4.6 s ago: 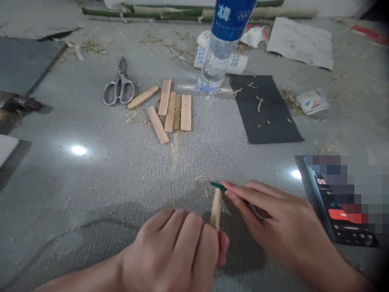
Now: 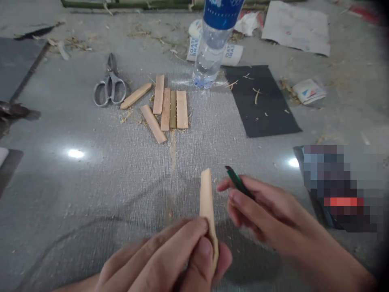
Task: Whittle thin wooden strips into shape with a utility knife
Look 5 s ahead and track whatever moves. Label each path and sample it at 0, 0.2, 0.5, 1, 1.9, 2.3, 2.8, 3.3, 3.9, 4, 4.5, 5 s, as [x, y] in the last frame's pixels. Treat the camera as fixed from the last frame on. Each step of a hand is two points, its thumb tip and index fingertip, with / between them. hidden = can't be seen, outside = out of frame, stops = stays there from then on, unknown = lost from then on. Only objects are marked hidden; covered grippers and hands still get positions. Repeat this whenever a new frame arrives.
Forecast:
pale wooden strip: hidden [220, 201] [218, 182] [197, 168] [203, 180] [206, 171] [203, 177] [202, 170] [197, 170] [199, 171] [200, 169] [200, 173]
green utility knife: [240, 186] [247, 186] [251, 179] [217, 182] [230, 166] [215, 194] [235, 151] [208, 187] [203, 182] [207, 173] [216, 185] [205, 188]
right hand: [230, 196]/[224, 199] [226, 174]/[224, 199] [226, 169]/[223, 191] [220, 189]/[217, 201] [218, 174]/[227, 189] [209, 201]/[224, 219] [236, 157]/[246, 180] [221, 201]/[216, 203] [220, 194]/[211, 195] [226, 180]/[220, 183] [226, 196]/[226, 197] [217, 200]/[212, 202]

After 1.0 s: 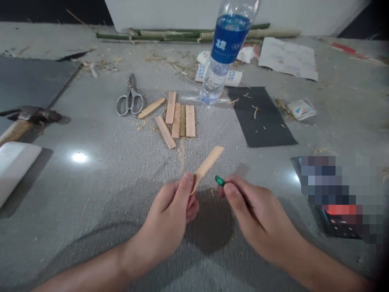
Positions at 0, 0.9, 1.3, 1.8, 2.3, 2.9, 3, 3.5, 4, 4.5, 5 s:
pale wooden strip: [205, 169] [209, 180] [212, 173] [210, 177] [209, 171] [204, 172] [206, 172] [207, 170] [207, 173] stops
green utility knife: [222, 182] [233, 170] [220, 194] [237, 157] [214, 187] [209, 184] [212, 176] [221, 185] [211, 188] [239, 163] [217, 187]
left hand: [195, 171]/[188, 204] [200, 179]/[194, 212] [199, 177]/[194, 211] [203, 188]/[193, 227] [202, 178]/[195, 211] [200, 180]/[190, 211] [204, 186]/[192, 219] [197, 177]/[191, 214] [199, 180]/[189, 214] [201, 182]/[190, 220] [200, 182]/[195, 219]
right hand: [225, 187]/[222, 200] [222, 176]/[231, 190] [215, 199]/[228, 216] [238, 162]/[247, 183] [226, 199]/[221, 201] [224, 195]/[216, 196] [229, 183]/[223, 186] [229, 194]/[229, 194] [222, 199]/[217, 201] [241, 175]/[244, 178] [223, 196]/[226, 202]

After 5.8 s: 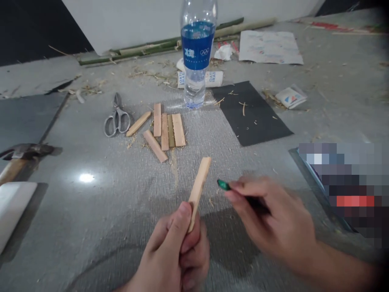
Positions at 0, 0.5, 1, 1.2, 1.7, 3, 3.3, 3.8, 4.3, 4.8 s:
pale wooden strip: [198, 190] [199, 192] [199, 188] [198, 187] [199, 197] [197, 208] [196, 232] [185, 230] [195, 229] [197, 229]
green utility knife: [226, 187] [212, 195] [210, 189] [210, 187] [243, 166] [208, 206] [226, 230] [218, 219] [225, 221] [204, 224]
left hand: [190, 203]/[186, 251] [195, 204]/[190, 250] [193, 200]/[191, 242] [193, 200]/[190, 241] [193, 218]/[185, 270] [196, 221]/[191, 268] [196, 251]/[198, 285] [191, 257]/[199, 284] [189, 241]/[203, 279] [194, 246]/[207, 281]
right hand: [228, 194]/[233, 201] [220, 204]/[227, 212] [217, 199]/[219, 202] [217, 198]/[220, 203] [233, 165]/[234, 168] [217, 216]/[223, 223] [213, 231]/[228, 240] [205, 215]/[214, 222] [215, 221]/[211, 223] [221, 230]/[202, 221]

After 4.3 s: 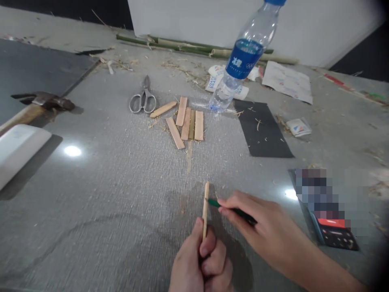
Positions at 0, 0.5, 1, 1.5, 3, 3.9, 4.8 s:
green utility knife: [233, 210] [212, 210] [212, 206] [211, 202] [215, 204] [215, 186] [235, 213]
left hand: [200, 219]/[206, 252] [205, 223]/[208, 255] [201, 223]/[207, 258] [202, 222]/[209, 256] [201, 228]/[209, 266] [202, 228]/[209, 268] [204, 229]/[210, 269]
right hand: [224, 209]/[219, 210] [228, 217]/[211, 207] [228, 213]/[211, 204] [230, 207]/[212, 197] [229, 213]/[214, 206] [225, 190]/[218, 187] [227, 211]/[214, 206]

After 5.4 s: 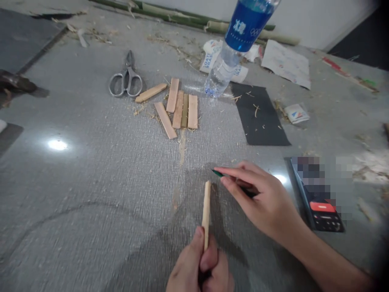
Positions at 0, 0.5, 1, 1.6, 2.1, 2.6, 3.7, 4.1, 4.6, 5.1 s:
pale wooden strip: [206, 213] [235, 217] [230, 167] [245, 187] [247, 184] [244, 185] [245, 169] [246, 170] [236, 163] [234, 168]
green utility knife: [233, 181] [255, 176] [286, 171] [275, 177] [281, 173] [279, 172] [234, 197] [234, 199] [233, 185] [231, 192]
left hand: [199, 229]/[203, 269] [249, 256]/[240, 287] [217, 188]/[214, 207] [226, 207]/[227, 218] [226, 212]/[224, 224] [226, 212]/[222, 220] [221, 183]/[219, 208] [228, 183]/[224, 214] [227, 176]/[217, 205] [228, 185]/[225, 218]
right hand: [224, 180]/[214, 170] [236, 183]/[223, 179] [289, 156]/[256, 153] [248, 183]/[246, 196] [255, 174]/[253, 195] [254, 172]/[251, 196] [232, 202]/[232, 212] [230, 204]/[232, 215] [230, 189]/[242, 209] [228, 199]/[227, 213]

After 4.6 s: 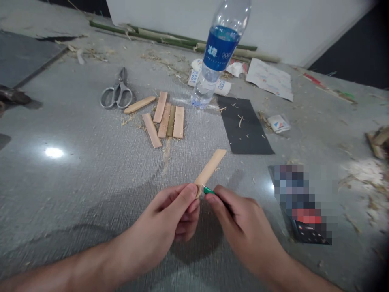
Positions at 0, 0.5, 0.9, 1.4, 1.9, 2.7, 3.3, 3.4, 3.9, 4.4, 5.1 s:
pale wooden strip: [208, 171] [206, 176] [205, 175] [208, 173] [205, 172] [182, 217] [171, 206] [170, 205] [175, 221] [181, 195] hidden
green utility knife: [210, 192] [208, 200] [209, 197] [229, 174] [209, 195] [196, 227] [186, 216] [185, 215] [188, 227] hidden hidden
left hand: [200, 183]/[190, 213] [200, 193]/[195, 226] [197, 188]/[186, 223] [203, 192]/[206, 225] [198, 185]/[197, 219] [184, 236]/[188, 265] [172, 224]/[177, 254] [174, 222]/[176, 253] [187, 240]/[187, 278] [184, 224]/[182, 224] [192, 194]/[188, 195]
right hand: [205, 196]/[218, 217] [204, 207]/[205, 222] [205, 199]/[208, 214] [228, 182]/[223, 192] [217, 208]/[208, 203] [205, 234]/[203, 242] [200, 228]/[187, 214] [200, 224]/[186, 212] [213, 248]/[190, 226] [221, 228]/[201, 210] [214, 216]/[198, 199]

